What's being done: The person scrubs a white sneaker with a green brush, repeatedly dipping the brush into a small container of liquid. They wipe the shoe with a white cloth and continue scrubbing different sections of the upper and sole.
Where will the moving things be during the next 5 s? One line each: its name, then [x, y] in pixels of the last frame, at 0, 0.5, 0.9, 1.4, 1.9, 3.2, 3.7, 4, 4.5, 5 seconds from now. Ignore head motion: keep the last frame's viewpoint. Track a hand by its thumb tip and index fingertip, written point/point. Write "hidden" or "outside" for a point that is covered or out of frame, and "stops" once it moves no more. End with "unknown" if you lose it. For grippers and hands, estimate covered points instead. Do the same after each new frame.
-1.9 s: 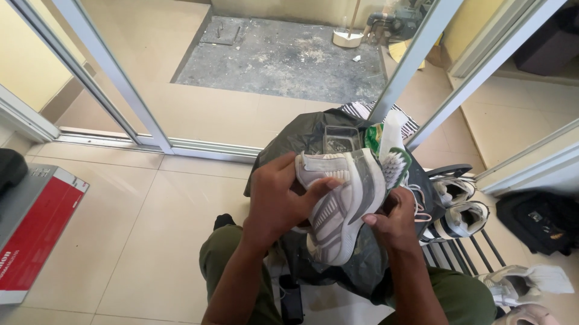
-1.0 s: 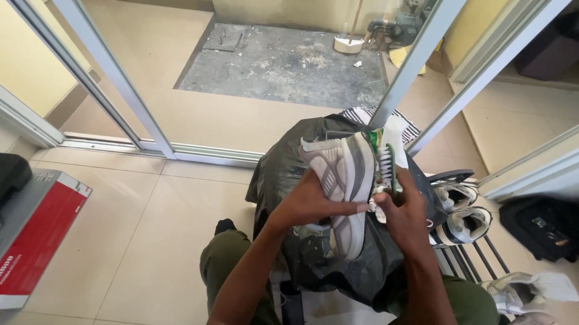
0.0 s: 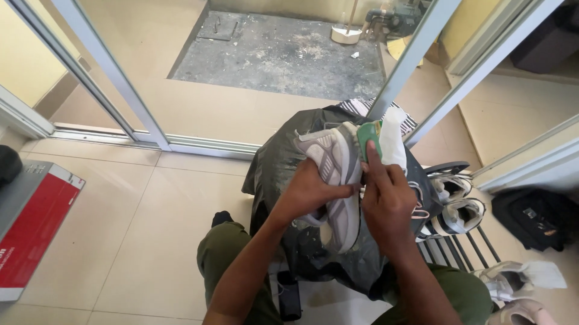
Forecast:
white and grey sneaker: [335, 181] [318, 189] [318, 182] [316, 174] [315, 171] [318, 176] [318, 178] [322, 186] [326, 190] [319, 183]
green scrub brush: [369, 146] [348, 158] [343, 164] [348, 167] [355, 156] [353, 143] [347, 147] [349, 132] [356, 139] [346, 150]
left hand: [364, 193]/[336, 160] [345, 193]/[319, 171] [349, 178]/[313, 150] [343, 179]/[296, 142] [337, 176]/[294, 133] [343, 178]/[311, 126] [342, 173]/[305, 125] [340, 174]/[303, 127] [345, 181]/[311, 131] [342, 176]/[308, 127]
right hand: [368, 166]/[369, 149] [347, 180]/[347, 162] [342, 182]/[343, 164] [345, 186]/[348, 170] [353, 175]/[356, 160] [352, 162]/[354, 145] [349, 167]/[347, 150] [351, 151]/[351, 136] [357, 160]/[359, 144] [352, 172]/[351, 154]

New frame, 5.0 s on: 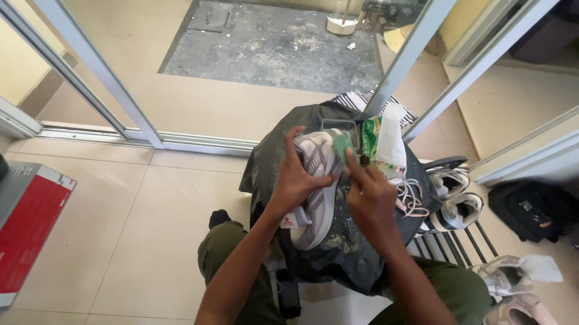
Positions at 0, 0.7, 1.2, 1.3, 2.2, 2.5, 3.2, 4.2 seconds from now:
white and grey sneaker: [317, 185] [322, 187] [326, 179] [326, 178] [321, 174] [315, 166] [324, 171] [333, 172]
green scrub brush: [343, 149] [353, 143] [354, 130] [355, 129] [346, 133] [336, 165] [344, 133] [359, 125]
left hand: [340, 178]/[304, 126] [346, 190]/[320, 136] [347, 192]/[323, 136] [346, 192]/[323, 137] [344, 181]/[313, 133] [339, 172]/[301, 125] [348, 177]/[312, 133] [347, 193]/[326, 144]
right hand: [350, 171]/[348, 153] [357, 164]/[357, 147] [357, 152]/[358, 135] [359, 153]/[360, 135] [349, 155]/[350, 138] [335, 185]/[337, 167] [346, 154]/[350, 137] [363, 146]/[366, 125]

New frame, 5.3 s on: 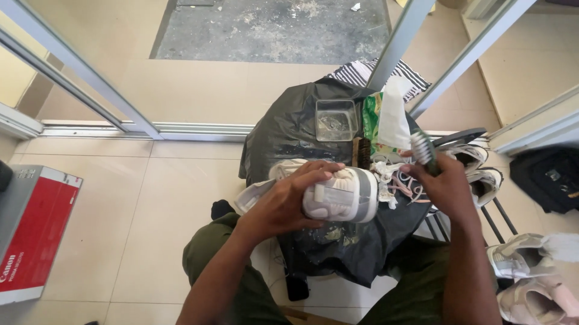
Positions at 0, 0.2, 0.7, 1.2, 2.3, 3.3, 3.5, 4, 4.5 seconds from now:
white and grey sneaker: [333, 192] [323, 184] [305, 174] [292, 168] [295, 171] [294, 175] [295, 175] [291, 175] [286, 172]
green scrub brush: [424, 153] [385, 162] [367, 189] [308, 227] [360, 184] [379, 179] [384, 166] [415, 146] [435, 56]
white tissue sheet: [394, 113] [394, 113] [394, 113] [394, 113] [394, 113] [394, 113] [394, 113] [394, 113] [410, 101]
crumpled white tissue: hidden hidden [361, 177] [302, 207] [301, 213] stops
crumpled white tissue: [387, 194] [387, 194] [387, 194] [387, 194] [342, 203] [389, 200] stops
left hand: [325, 222]/[329, 177] [328, 211]/[313, 164] [320, 198]/[290, 149] [310, 189]/[275, 143] [312, 193]/[277, 145] [311, 202]/[274, 150] [313, 201]/[276, 149] [309, 201]/[270, 150] [303, 202]/[269, 153]
right hand: [403, 168]/[405, 154] [385, 175]/[389, 166] [362, 193]/[366, 190] [329, 225]/[309, 215] [348, 204]/[349, 201] [390, 199]/[395, 196] [378, 183]/[384, 173] [393, 152]/[411, 158] [443, 73]/[443, 70]

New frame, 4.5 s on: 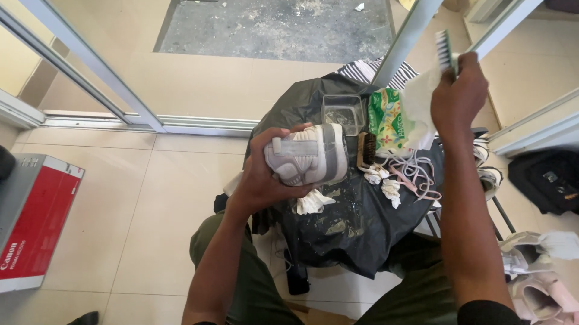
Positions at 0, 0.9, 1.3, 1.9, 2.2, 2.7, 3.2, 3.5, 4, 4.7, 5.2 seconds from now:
white and grey sneaker: [304, 158] [282, 153] [294, 163] [332, 176] [336, 192] [346, 223] [355, 231] [341, 237] [323, 252] stops
green scrub brush: [446, 54] [339, 174] [350, 170] [366, 165] [374, 162] [414, 209] [423, 230] [398, 245] [389, 230] [348, 236] [353, 272]
white tissue sheet: [420, 97] [321, 209] [317, 212] [327, 214] hidden hidden hidden hidden hidden hidden hidden
left hand: [318, 188]/[289, 137] [305, 184]/[258, 127] [315, 198]/[271, 136] [348, 206]/[316, 151] [349, 218]/[323, 172] [353, 246]/[338, 211] [336, 250]/[322, 230] [339, 237]/[323, 240] [318, 244]/[321, 246] [312, 240]/[315, 259] [312, 239]/[312, 263]
right hand: [453, 71]/[453, 68] [320, 191]/[323, 191] [323, 192]/[325, 189] [348, 192]/[351, 187] [357, 185]/[360, 180] [382, 252]/[386, 201] [381, 253]/[396, 209] [363, 269]/[378, 222] [410, 243]/[384, 238] [356, 244]/[356, 228] [363, 275]/[362, 271]

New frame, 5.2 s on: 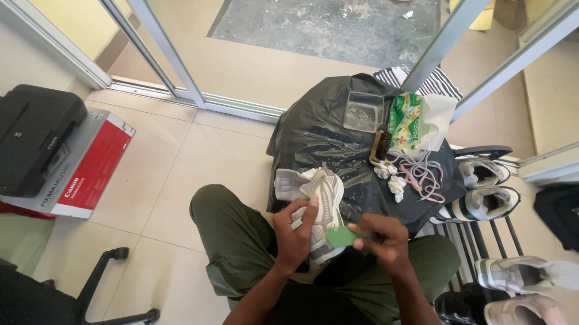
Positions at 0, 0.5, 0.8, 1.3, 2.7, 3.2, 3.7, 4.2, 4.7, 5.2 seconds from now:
white and grey sneaker: [321, 212] [314, 209] [314, 205] [322, 209] [330, 203] [327, 191] [330, 180] [343, 169] [348, 164] [345, 164]
green scrub brush: [345, 237] [347, 226] [328, 251] [362, 215] [371, 208] [370, 196] [363, 193] [350, 201] [357, 190] [369, 175]
left hand: [314, 200]/[311, 219] [300, 193]/[294, 215] [304, 188]/[301, 210] [312, 186]/[313, 204] [334, 170]/[333, 190] [338, 158]/[334, 176] [351, 153]/[346, 167] [361, 147]/[355, 159] [372, 139]/[366, 151] [365, 136]/[361, 147]
right hand: [352, 240]/[353, 238] [353, 234]/[357, 221] [336, 255]/[339, 245] [367, 221]/[379, 227] [374, 212]/[385, 206] [375, 203]/[384, 192] [369, 199]/[377, 191] [354, 207]/[365, 202] [364, 196]/[378, 192] [377, 180]/[394, 177]

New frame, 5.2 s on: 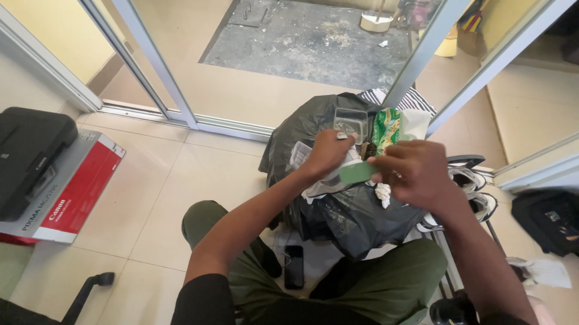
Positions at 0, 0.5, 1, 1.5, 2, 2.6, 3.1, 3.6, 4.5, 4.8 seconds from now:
white and grey sneaker: [335, 170] [336, 162] [336, 161] [334, 158] [335, 152] [333, 151] [329, 149] [328, 151] [322, 148] [323, 147]
green scrub brush: [358, 172] [333, 184] [350, 165] [356, 154] [336, 171] [334, 182] [351, 167] [359, 156] [349, 160] [349, 162]
left hand: [351, 142]/[349, 153] [355, 134]/[350, 146] [349, 124]/[345, 138] [344, 117]/[340, 133] [338, 115]/[338, 126] [333, 112]/[334, 125] [335, 110]/[329, 119] [339, 133]/[328, 148] [331, 135]/[322, 149] [331, 132]/[323, 147]
right hand: [366, 176]/[381, 173] [351, 186]/[345, 181] [379, 173]/[368, 164] [385, 162]/[381, 157] [355, 179]/[351, 173] [346, 188]/[345, 184] [349, 178]/[347, 188] [360, 168]/[346, 186] [351, 171]/[336, 188] [350, 175]/[336, 192]

